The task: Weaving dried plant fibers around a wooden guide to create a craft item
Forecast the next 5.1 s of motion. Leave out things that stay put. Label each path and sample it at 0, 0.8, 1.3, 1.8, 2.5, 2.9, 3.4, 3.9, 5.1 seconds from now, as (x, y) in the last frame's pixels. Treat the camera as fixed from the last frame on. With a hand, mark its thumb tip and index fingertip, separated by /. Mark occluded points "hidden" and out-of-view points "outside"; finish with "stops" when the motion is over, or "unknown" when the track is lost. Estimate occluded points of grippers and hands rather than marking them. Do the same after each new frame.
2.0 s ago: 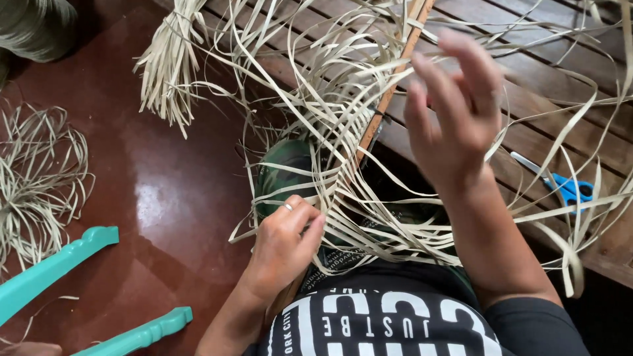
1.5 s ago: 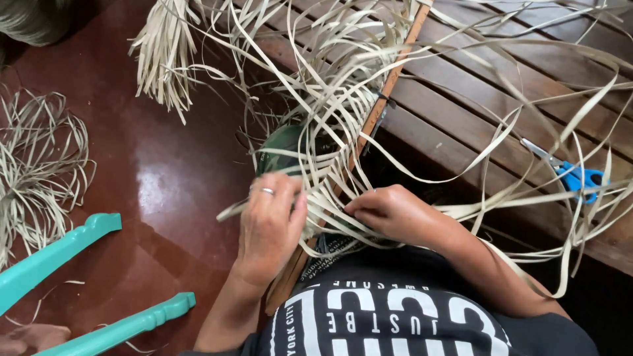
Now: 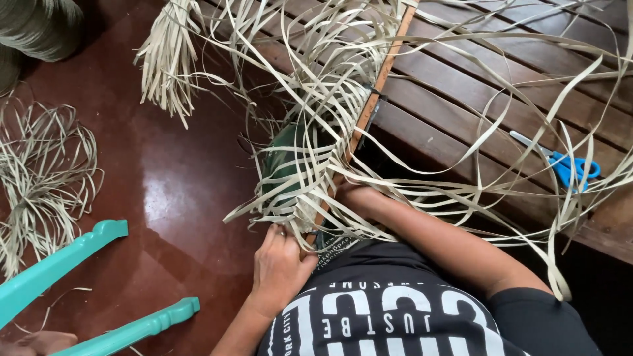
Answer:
dried fiber weaving on a wooden guide: (328, 173) (340, 172) (342, 169) (342, 164) (336, 168) (337, 168) (339, 165) (339, 165) (346, 169)
left hand: (309, 249)/(295, 240) (303, 219)/(303, 226) (309, 210)/(306, 214) (304, 208)/(304, 207) (300, 201)/(298, 191) (304, 193)/(301, 206) (316, 207)/(314, 210) (317, 208)/(319, 210) (329, 210)/(323, 206)
right hand: (340, 186)/(333, 188) (338, 203)/(334, 197) (346, 205)/(339, 207) (338, 190)/(331, 184) (346, 199)/(342, 185) (420, 257)/(402, 249) (347, 200)/(342, 194) (341, 239)/(341, 240) (331, 227)/(336, 215)

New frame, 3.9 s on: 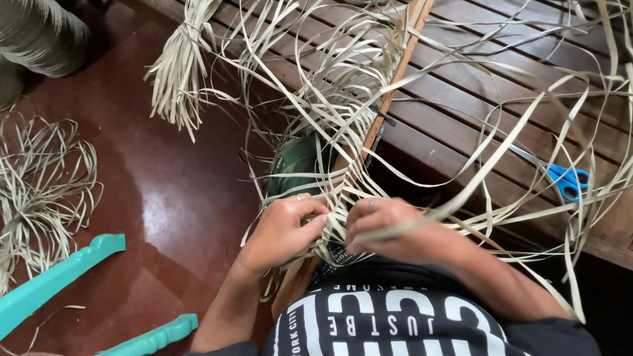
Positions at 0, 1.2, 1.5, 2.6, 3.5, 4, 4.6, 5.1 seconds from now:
left hand: (325, 217)/(326, 219) (336, 219)/(329, 216) (328, 215)/(328, 216) (329, 218)/(330, 215) (332, 214)/(334, 213) (337, 212)/(336, 213) (338, 209)/(331, 212) (337, 209)/(338, 208)
right hand: (349, 246)/(350, 248) (337, 236)/(342, 225) (342, 226)/(342, 227) (341, 207)/(338, 208) (350, 232)/(358, 226) (362, 218)/(378, 216) (371, 202)/(371, 189) (356, 219)/(361, 212)

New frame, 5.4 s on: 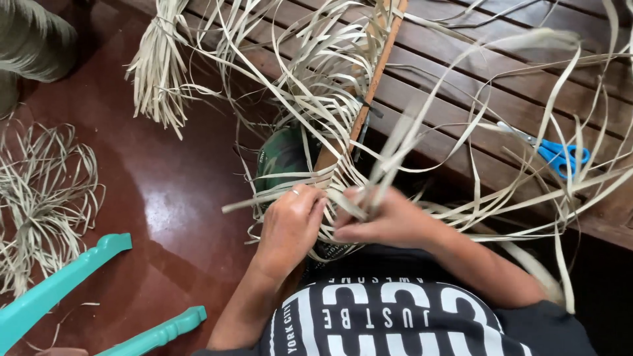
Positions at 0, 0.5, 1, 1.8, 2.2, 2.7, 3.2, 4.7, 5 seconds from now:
dried fiber weaving on a wooden guide: (340, 166) (340, 166) (339, 166) (338, 163) (335, 168) (330, 168) (331, 164) (311, 180) (297, 196)
left hand: (326, 200)/(323, 198) (322, 196)/(320, 197) (321, 196)/(318, 198) (316, 168)/(314, 156) (287, 186)/(275, 172) (289, 197)/(295, 180) (318, 191)/(312, 189) (267, 271)/(260, 268) (136, 304)/(114, 291)
right hand: (336, 235)/(339, 227) (331, 211)/(335, 207) (384, 199)/(397, 155) (330, 242)/(348, 234) (344, 225)/(346, 220) (332, 187)/(328, 188) (328, 183)/(323, 181) (321, 201)/(318, 199) (319, 198)/(313, 197)

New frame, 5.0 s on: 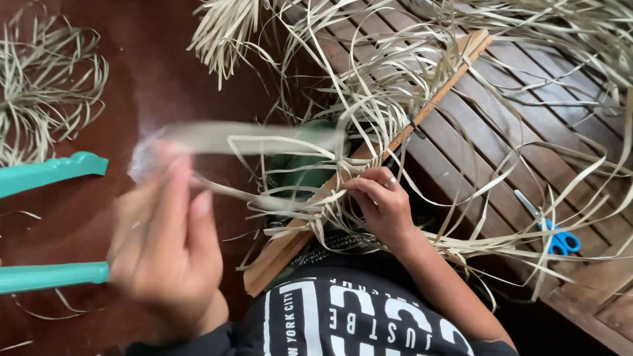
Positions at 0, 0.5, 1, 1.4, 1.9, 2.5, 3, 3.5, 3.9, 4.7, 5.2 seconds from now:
dried fiber weaving on a wooden guide: (354, 170) (355, 166) (354, 169) (353, 172) (360, 168) (352, 177) (358, 177) (346, 182) (347, 183) (358, 172) (357, 177)
left hand: (201, 196)/(186, 175) (330, 184)/(329, 192) (334, 196)/(328, 201) (329, 191)/(327, 197) (334, 197)/(331, 203) (336, 202)/(335, 204) (328, 204)/(321, 202) (296, 296)/(302, 271) (273, 279)/(284, 252) (337, 197)/(330, 202) (336, 197)/(331, 200)
right hand: (351, 188)/(347, 183) (352, 184)/(347, 186) (420, 152)/(416, 143) (368, 182)/(369, 173) (418, 151)/(409, 149) (501, 205)/(496, 206) (358, 211)/(352, 197) (333, 236)/(330, 230) (349, 219)/(346, 219) (364, 187)/(363, 165) (367, 195)/(368, 188)

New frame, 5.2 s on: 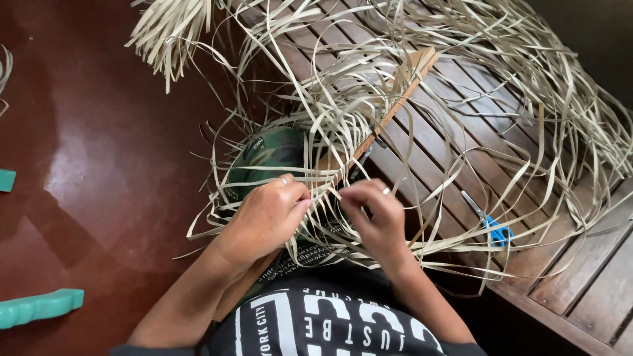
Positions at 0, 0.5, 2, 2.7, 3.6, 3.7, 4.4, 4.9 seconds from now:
right hand: (339, 198)/(340, 190) (335, 212)/(343, 215) (343, 210)/(340, 223) (342, 219)/(346, 186) (405, 251)/(378, 245) (394, 240)/(369, 232) (332, 206)/(348, 172) (321, 219)/(322, 217)

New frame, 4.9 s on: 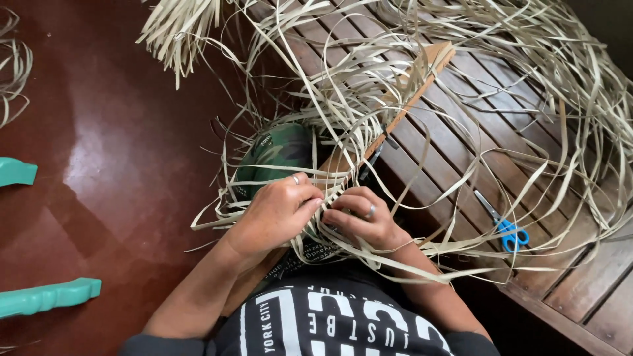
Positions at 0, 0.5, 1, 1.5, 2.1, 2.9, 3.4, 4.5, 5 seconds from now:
dried fiber weaving on a wooden guide: (338, 180) (341, 170) (339, 184) (343, 181) (343, 178) (345, 175) (347, 170) (346, 166) (350, 171)
left hand: (320, 202)/(321, 204) (324, 204)/(324, 203) (304, 199)/(310, 197) (326, 200)/(323, 203) (324, 191)/(329, 193) (327, 189)/(327, 197) (323, 193)/(328, 194) (328, 177)/(319, 185) (337, 187)/(329, 183)
right hand: (327, 218)/(328, 216) (331, 193)/(336, 188) (335, 215)/(337, 215) (336, 224)/(334, 221) (344, 213)/(339, 207) (342, 202)/(348, 199) (351, 184)/(343, 180) (442, 305)/(426, 309) (435, 309)/(399, 294)

